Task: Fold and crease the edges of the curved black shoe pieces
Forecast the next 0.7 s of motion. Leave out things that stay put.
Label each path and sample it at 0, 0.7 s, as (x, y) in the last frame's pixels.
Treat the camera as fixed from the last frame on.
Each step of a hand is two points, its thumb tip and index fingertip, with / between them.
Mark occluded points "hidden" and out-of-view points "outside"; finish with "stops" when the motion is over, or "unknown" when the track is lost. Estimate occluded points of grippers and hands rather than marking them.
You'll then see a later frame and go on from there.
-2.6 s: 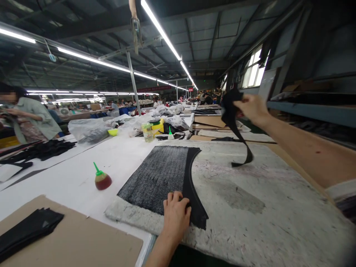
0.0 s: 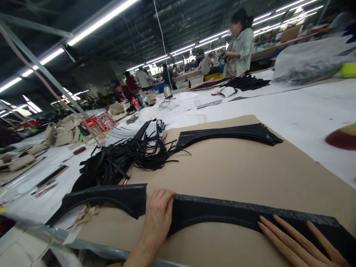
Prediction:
left hand: (170, 197)/(176, 195) (192, 168)/(194, 171)

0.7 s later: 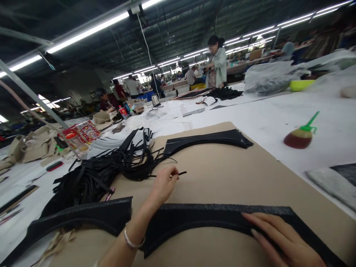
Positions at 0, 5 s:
thin black reinforcing strip: (177, 174) (215, 211)
left hand: (176, 176)/(179, 179) (149, 204)/(147, 209)

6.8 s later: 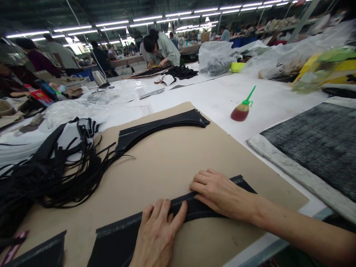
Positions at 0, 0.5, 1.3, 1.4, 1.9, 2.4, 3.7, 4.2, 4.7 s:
curved black shoe piece: (186, 206) (188, 206) (187, 207) (183, 207) (179, 209) (181, 211) (183, 211) stops
left hand: (170, 218)/(186, 203) (169, 216)/(185, 203) (171, 222)/(178, 201) (165, 225)/(170, 202) outside/(102, 235) (94, 236)/(102, 231) (95, 244)/(103, 246) (89, 259)/(102, 241) (87, 254)/(99, 241)
right hand: (197, 196)/(197, 196) (196, 191)/(198, 195) (211, 197)/(195, 197) (213, 197)/(195, 196) (216, 195)/(199, 192) (135, 222)/(133, 219) (124, 231)/(123, 237) (122, 237)/(122, 241) (123, 237)/(122, 240)

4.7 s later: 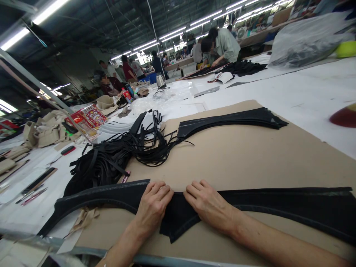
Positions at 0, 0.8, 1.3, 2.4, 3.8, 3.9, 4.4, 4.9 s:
curved black shoe piece: (256, 201) (257, 202) (257, 201) (267, 204) (269, 200) (270, 199) (268, 196) (266, 198)
left hand: (171, 196)/(175, 193) (167, 202)/(174, 193) (165, 204)/(174, 194) (175, 203)/(185, 189) (180, 201)/(199, 191) (184, 200)/(201, 190) (162, 199)/(174, 190) (214, 206)/(221, 189)
right hand: (189, 199)/(189, 201) (189, 200)/(189, 201) (189, 200)/(189, 201) (193, 195)/(189, 193) (228, 200)/(220, 197) (228, 200)/(219, 197) (229, 199)/(222, 197) (230, 196)/(229, 196)

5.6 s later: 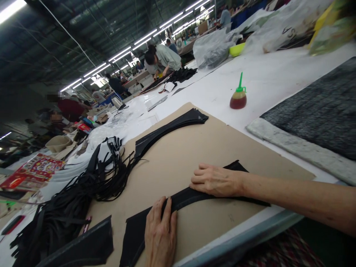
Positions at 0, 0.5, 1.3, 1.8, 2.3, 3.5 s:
left hand: (170, 212)/(170, 198) (178, 208)/(180, 194) (200, 192)/(204, 182) (211, 190)/(211, 178) (218, 188)/(217, 174) (212, 193)/(208, 180)
right hand: (197, 189)/(198, 189) (203, 187)/(203, 187) (219, 181)/(215, 180) (227, 176)/(221, 175) (248, 170)/(227, 168) (247, 179)/(222, 172)

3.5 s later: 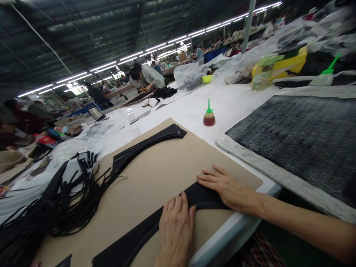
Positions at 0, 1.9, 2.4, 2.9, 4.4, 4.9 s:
curved black shoe piece: (160, 218) (172, 212) (160, 176) (151, 150) (162, 136) (162, 136)
left hand: (189, 205)/(185, 192) (118, 245)/(124, 223) unknown
right hand: (217, 188)/(197, 183) (192, 197)/(181, 190) unknown

